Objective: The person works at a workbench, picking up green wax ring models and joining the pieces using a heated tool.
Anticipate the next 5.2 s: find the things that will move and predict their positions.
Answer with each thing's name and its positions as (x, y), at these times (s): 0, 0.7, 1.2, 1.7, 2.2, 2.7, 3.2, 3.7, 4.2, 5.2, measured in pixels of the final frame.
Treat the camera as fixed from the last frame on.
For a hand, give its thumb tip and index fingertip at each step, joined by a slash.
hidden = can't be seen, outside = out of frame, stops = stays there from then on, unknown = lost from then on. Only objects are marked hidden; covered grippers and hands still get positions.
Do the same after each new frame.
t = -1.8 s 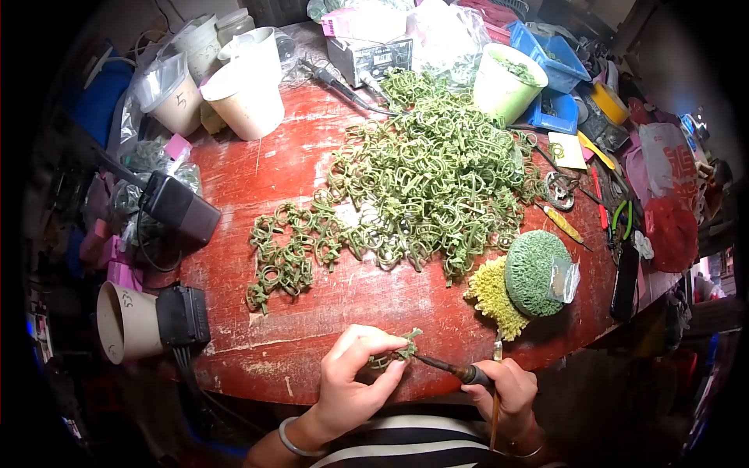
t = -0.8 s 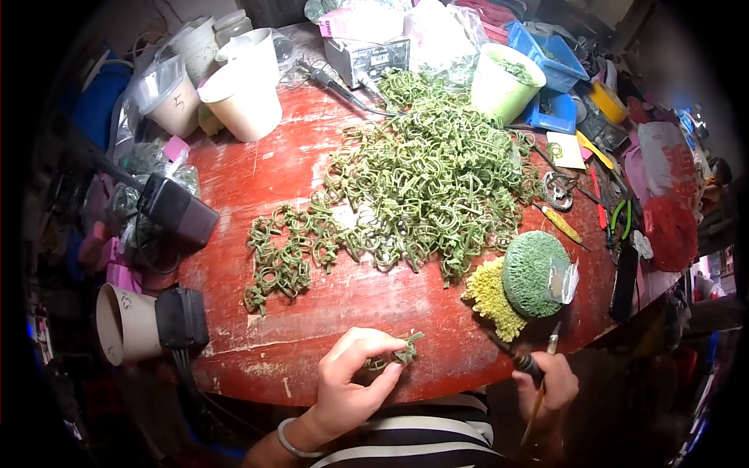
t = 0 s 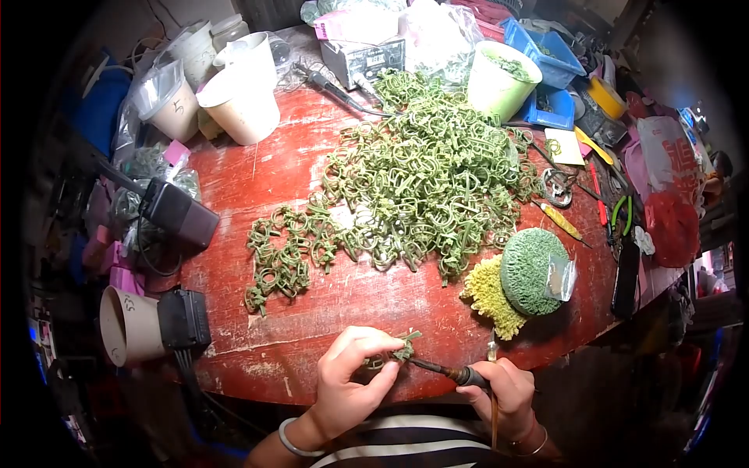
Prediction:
soldering iron wax pen: (462, 376) (461, 376) (461, 376) (461, 375) (461, 375) (468, 374) (529, 340) (468, 376) stops
wooden-handled scalpel: (494, 398) (494, 398) (494, 398) (494, 398) (494, 398) (499, 395) (549, 377) (499, 397) stops
right hand: (454, 388)/(472, 373) (454, 389)/(470, 373) (454, 390)/(470, 373) (454, 388)/(471, 372) (454, 388)/(470, 372) (458, 387)/(477, 371) (524, 357)/(543, 348) (459, 388)/(476, 369) stops

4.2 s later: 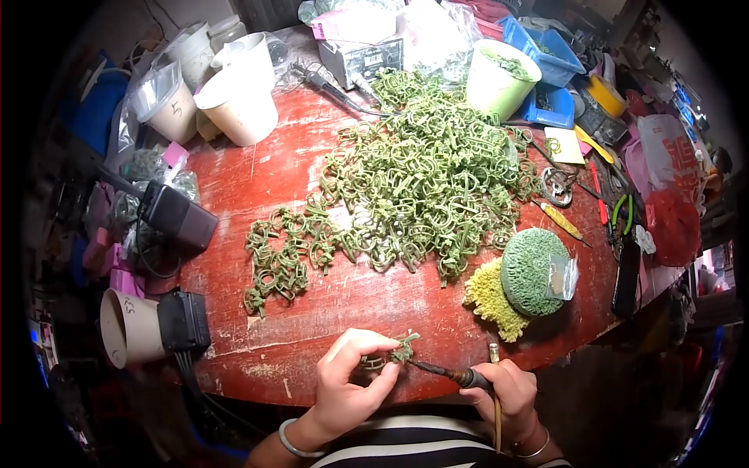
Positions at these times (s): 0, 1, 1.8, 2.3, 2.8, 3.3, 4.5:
soldering iron wax pen: (466, 378) (463, 378) (530, 352) (513, 355) (545, 358) (510, 350) (480, 356)
wooden-handled scalpel: (497, 399) (496, 399) (550, 385) (539, 384) (563, 390) (530, 378) (508, 379)
bunch of green wax rings: (392, 355) (393, 354) (394, 355) (393, 355) (332, 356) (101, 340) hidden
left hand: (394, 364)/(391, 346) (395, 363)/(392, 346) (397, 363)/(393, 342) (394, 362)/(390, 343) (348, 361)/(330, 339) (102, 313)/(96, 306) (378, 357)/(367, 327)
right hand: (457, 390)/(474, 372) (455, 391)/(472, 374) (522, 364)/(540, 355) (504, 366)/(523, 354) (540, 370)/(557, 365) (499, 360)/(519, 352) (475, 367)/(492, 353)

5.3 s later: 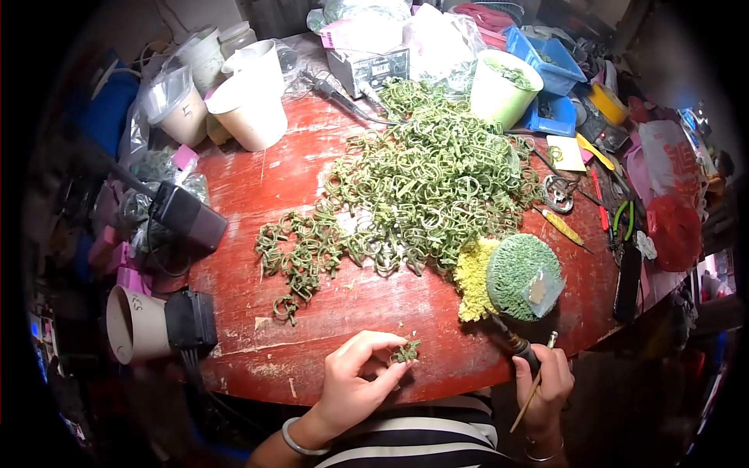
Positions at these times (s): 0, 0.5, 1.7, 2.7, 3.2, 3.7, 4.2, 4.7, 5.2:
soldering iron wax pen: (521, 346) (469, 371) (469, 367) (467, 367) (468, 367) (470, 369) (512, 362) (520, 351) (493, 359)
wooden-handled scalpel: (537, 378) (497, 389) (495, 387) (495, 388) (494, 387) (496, 388) (533, 384) (541, 382) (514, 386)
bunch of green wax rings: (405, 352) (401, 350) (352, 337) (350, 346) (362, 350) (360, 352) (363, 353) (360, 353) (249, 296)
left hand: (398, 361)/(400, 342) (396, 359)/(396, 339) (340, 338)/(351, 325) (362, 350)/(361, 317) (372, 358)/(374, 332) (371, 359)/(374, 335) (373, 357)/(374, 337) (373, 358)/(376, 335) (255, 262)/(259, 262)
right hand: (517, 358)/(531, 349) (460, 382)/(475, 362) (460, 378)/(477, 363) (459, 378)/(476, 362) (460, 377)/(477, 362) (460, 378)/(477, 364) (503, 371)/(519, 357) (515, 364)/(530, 354) (485, 369)/(501, 357)

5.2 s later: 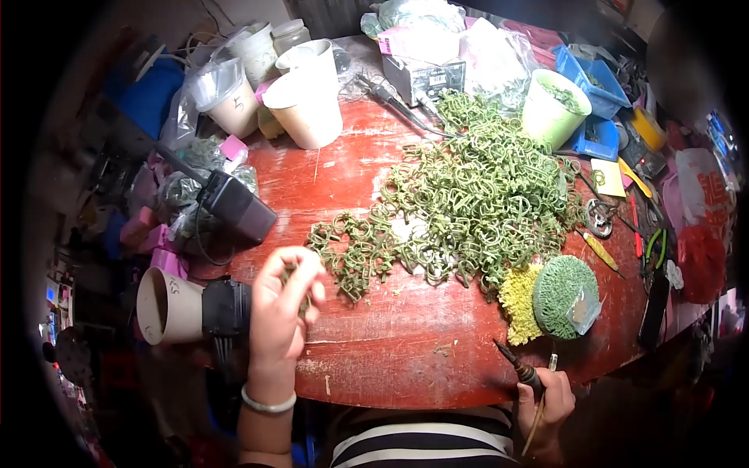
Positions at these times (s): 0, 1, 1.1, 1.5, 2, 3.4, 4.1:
soldering iron wax pen: (525, 373) (528, 374) (534, 376) (453, 348) (455, 345) (468, 360) (462, 356)
wooden-handled scalpel: (542, 401) (543, 400) (545, 398) (489, 380) (489, 374) (497, 386) (493, 384)
bunch of green wax rings: (300, 292) (374, 321) (387, 328) (406, 354) (402, 359) (418, 376) (416, 376)
small tangled heap of green wax rings: (351, 254) (423, 314) stops
left hand: (310, 260)/(313, 260) (389, 327)/(385, 301) (400, 337)/(395, 310) (423, 365)/(419, 332) (419, 368)/(415, 342) (424, 382)/(434, 359) (428, 385)/(434, 359)
right hand: (517, 383)/(533, 372) (515, 382)/(534, 371) (522, 378)/(537, 372) (459, 372)/(464, 351) (464, 363)/(467, 347) (461, 378)/(467, 363) (456, 371)/(465, 360)

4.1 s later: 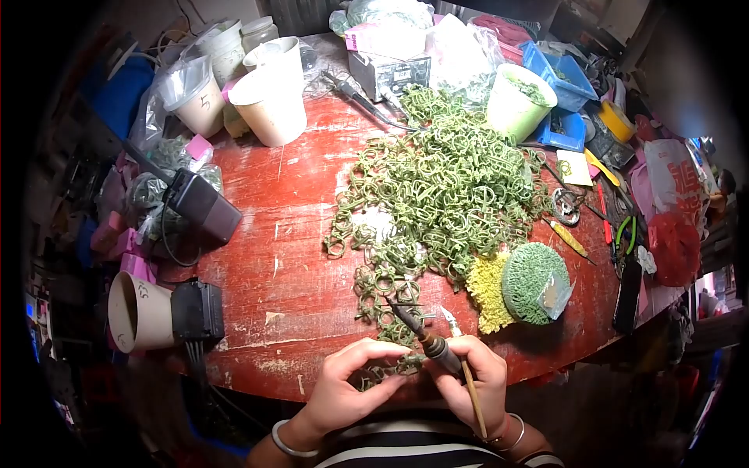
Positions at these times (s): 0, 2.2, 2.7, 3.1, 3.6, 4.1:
soldering iron wax pen: (434, 346) (456, 377) (455, 376) (455, 376) (469, 377) (467, 370)
wooden-handled scalpel: (468, 373) (485, 396) (485, 396) (484, 396) (494, 395) (493, 393)
bunch of green wax rings: (390, 370) (386, 362) (385, 362) (385, 362) (384, 362) (376, 360)
right hand: (430, 362)/(438, 351) (446, 389)/(464, 374) unknown

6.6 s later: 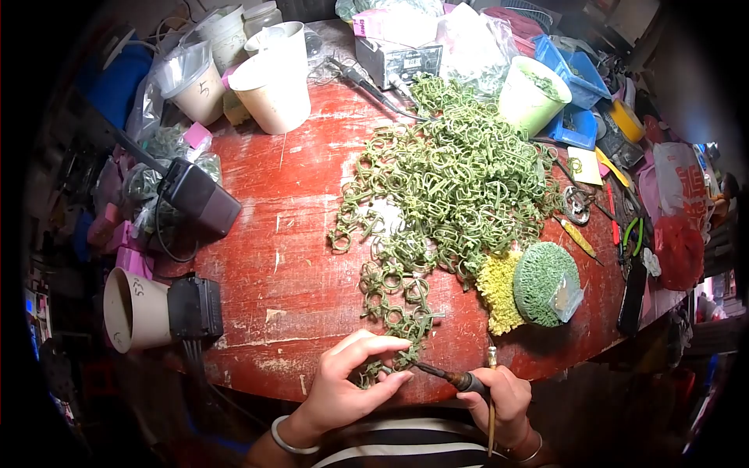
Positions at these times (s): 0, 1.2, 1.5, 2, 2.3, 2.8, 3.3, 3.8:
soldering iron wax pen: (463, 381) (537, 356) (505, 368) (504, 367) (504, 368) (465, 369) (438, 349) (435, 348)
wooden-handled scalpel: (491, 401) (553, 390) (521, 391) (519, 390) (520, 392) (487, 391) (469, 379) (468, 380)
bunch of green wax rings: hidden (375, 365) (369, 362) (327, 335) (350, 339) (362, 362) (378, 369) (379, 372)
right hand: (452, 393)/(471, 377) (527, 367)/(544, 360) (491, 374)/(509, 363) (491, 373)/(509, 362) (490, 374)/(509, 364) (450, 377)/(464, 366) (427, 367)/(443, 352) (428, 367)/(443, 352)

